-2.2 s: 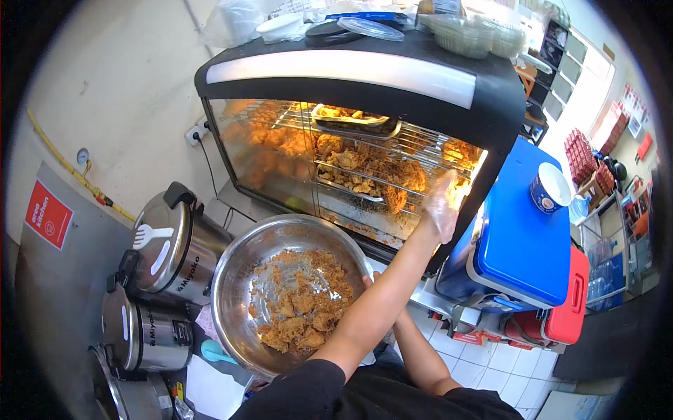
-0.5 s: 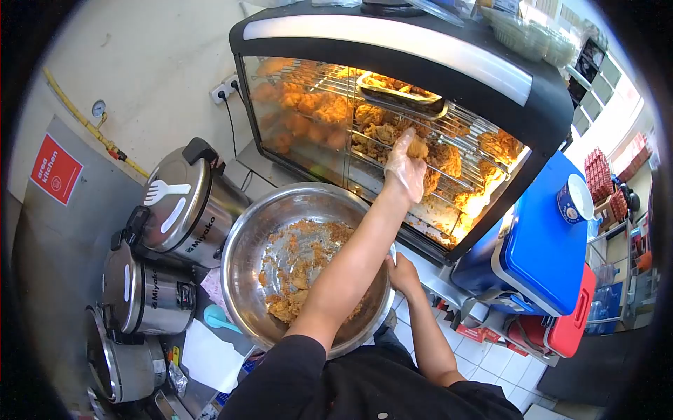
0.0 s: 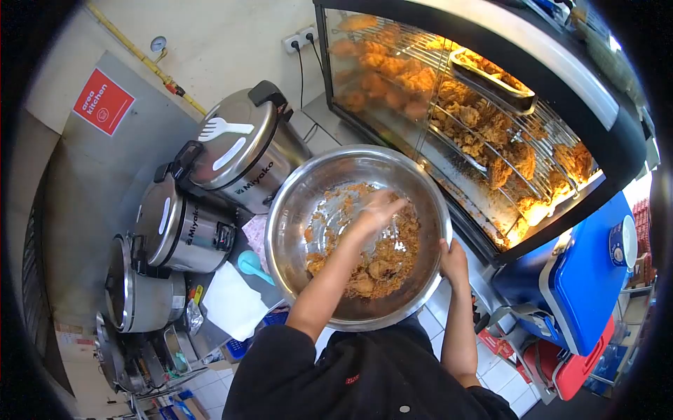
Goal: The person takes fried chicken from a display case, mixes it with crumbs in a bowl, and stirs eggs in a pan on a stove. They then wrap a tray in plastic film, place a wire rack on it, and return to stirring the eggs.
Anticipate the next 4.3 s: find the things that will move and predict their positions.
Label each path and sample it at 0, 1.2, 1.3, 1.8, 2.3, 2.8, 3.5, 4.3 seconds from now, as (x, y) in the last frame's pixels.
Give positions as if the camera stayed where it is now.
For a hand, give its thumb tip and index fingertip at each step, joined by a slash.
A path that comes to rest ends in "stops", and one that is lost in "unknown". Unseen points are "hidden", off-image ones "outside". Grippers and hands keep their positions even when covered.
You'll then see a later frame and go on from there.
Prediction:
fried chicken piece: hidden hidden hidden hidden (326, 273) (535, 174) (532, 160) (542, 173)
left hand: (406, 203)/(389, 192) (563, 187)/(553, 165) (550, 190)/(541, 169) (347, 263)/(341, 251) (352, 253)/(350, 239) (544, 179)/(515, 148) (552, 182)/(520, 142) (526, 207)/(507, 161)
right hand: (442, 240)/(445, 244) (436, 251)/(445, 240) (434, 251)/(444, 239) (441, 240)/(443, 244) (442, 242)/(445, 248) (435, 248)/(439, 244) (441, 239)/(444, 252) (431, 242)/(434, 239)

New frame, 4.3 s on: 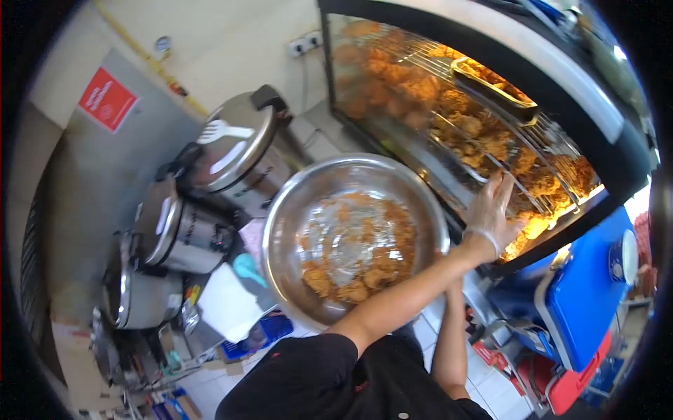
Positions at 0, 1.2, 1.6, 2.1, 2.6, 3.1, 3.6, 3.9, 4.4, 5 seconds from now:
large steel mixing bowl: (355, 244) (365, 248) (367, 250) (368, 250) (368, 247) (365, 245) (362, 246) stops
fried chicken piece: (318, 279) (325, 289) (321, 284) (448, 195) (532, 177) (526, 169) (531, 148) hidden hidden hidden
left hand: (524, 221)/(506, 174) (326, 295)/(323, 269) (331, 292)/(323, 278) (441, 193)/(447, 184) (532, 196)/(518, 162) (524, 181)/(517, 149) (536, 155)/(530, 133) (540, 174)/(523, 141) (355, 259)/(345, 249) (370, 297)/(355, 284)
right hand: (427, 253)/(431, 249) (439, 251)/(442, 259) (439, 252)/(441, 258) (439, 253)/(441, 259) (428, 261)/(435, 254) (433, 252)/(438, 251) (430, 254)/(436, 252) (431, 259)/(435, 256) (437, 252)/(441, 258) (437, 255)/(440, 260)

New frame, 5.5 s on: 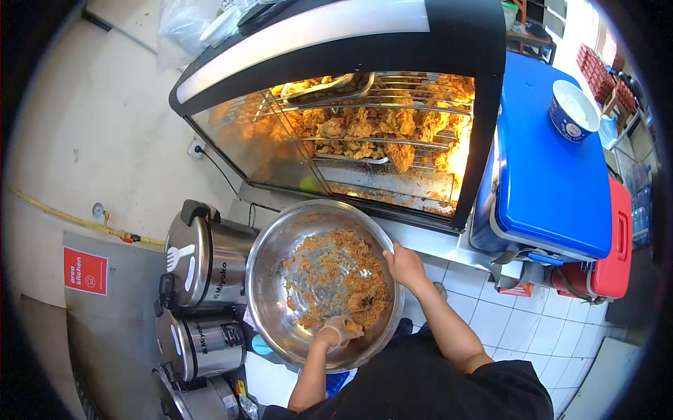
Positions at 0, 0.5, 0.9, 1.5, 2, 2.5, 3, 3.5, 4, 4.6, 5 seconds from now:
fried chicken piece: (349, 327) (315, 299) (400, 158) (437, 133) (426, 119) hidden hidden hidden hidden hidden hidden
fried chicken piece: (360, 301) (360, 301) (360, 301) (360, 301) (360, 301) (360, 301) (357, 303) (355, 304) (349, 268) (373, 130) (368, 120)
left hand: (362, 335)/(349, 323) (300, 293)/(316, 284) (413, 158)/(396, 142) (454, 142)/(436, 122) (453, 127)/(433, 111) (435, 161)/(420, 139) (346, 248)/(338, 239) (364, 313)/(352, 299) (339, 272)/(352, 262) (386, 130)/(342, 117) (381, 113)/(363, 107)

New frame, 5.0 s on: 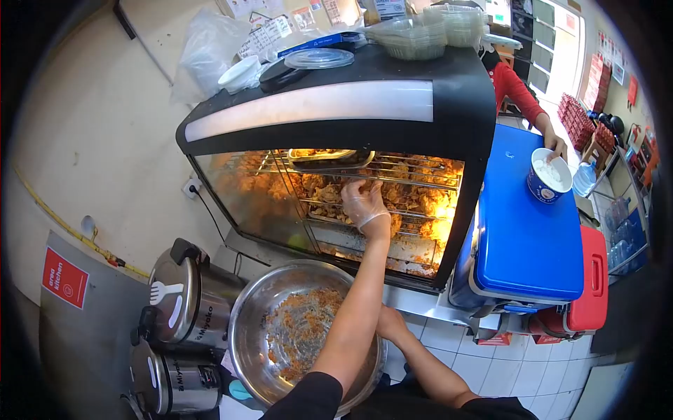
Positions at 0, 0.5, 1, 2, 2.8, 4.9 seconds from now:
large steel mixing bowl: (307, 338) (306, 338) (304, 342) (297, 350) (299, 349) hidden
sliding glass door: (256, 199) (256, 199) (256, 199) (318, 220) (370, 198) hidden
left hand: (377, 184)/(361, 178) (377, 202)/(354, 185) (273, 390)/(256, 391) (289, 412)/(305, 413) (295, 411)/(310, 411) unknown
right hand: (367, 317)/(373, 309) (367, 311)/(375, 310) (368, 314)/(378, 313) (290, 244)/(274, 228) (296, 213)/(282, 203) outside

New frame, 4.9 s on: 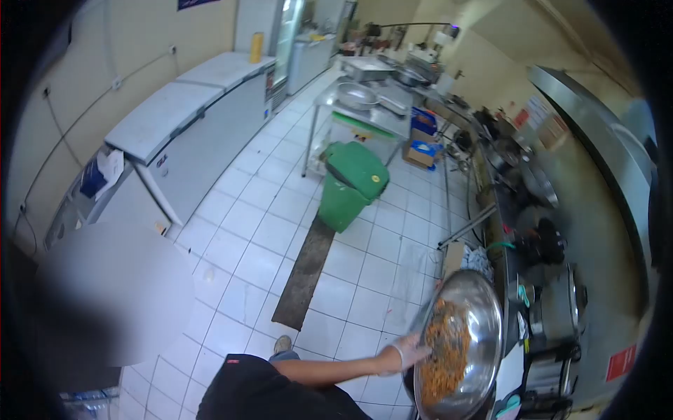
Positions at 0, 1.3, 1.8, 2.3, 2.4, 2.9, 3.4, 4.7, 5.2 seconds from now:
large steel mixing bowl: (457, 346) (358, 92) (362, 91) (362, 91) (362, 91) (362, 91) hidden hidden hidden
left hand: (427, 334)/(426, 327) (327, 78)/(326, 84) (305, 83)/(303, 89) (299, 72)/(297, 78) (305, 69)/(304, 74) (325, 67)/(322, 70) (336, 49)/(337, 53) (431, 63)/(432, 64) (453, 82)/(454, 86)
right hand: (441, 412)/(434, 405) (359, 107)/(359, 109) (367, 105)/(373, 114) (350, 40)/(352, 43) (349, 39)/(351, 43) (366, 47)/(363, 49) (373, 47)/(374, 47) (425, 63)/(426, 65) (448, 78)/(448, 80)

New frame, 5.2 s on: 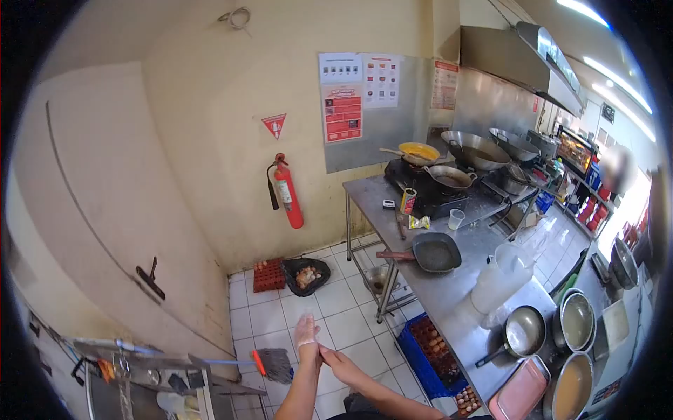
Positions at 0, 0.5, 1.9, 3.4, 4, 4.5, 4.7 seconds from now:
left hand: (310, 319)/(307, 317) (322, 249)/(317, 243) (367, 176)/(365, 170) (354, 195)/(354, 193) (410, 185)/(416, 183) (425, 175)/(427, 174) (422, 163)/(423, 162)
right hand: (322, 349)/(313, 347) (325, 256)/(319, 261) (377, 167)/(377, 163) (380, 176)/(368, 167) (440, 161)/(440, 158) (451, 150)/(449, 142) (450, 144)/(446, 138)

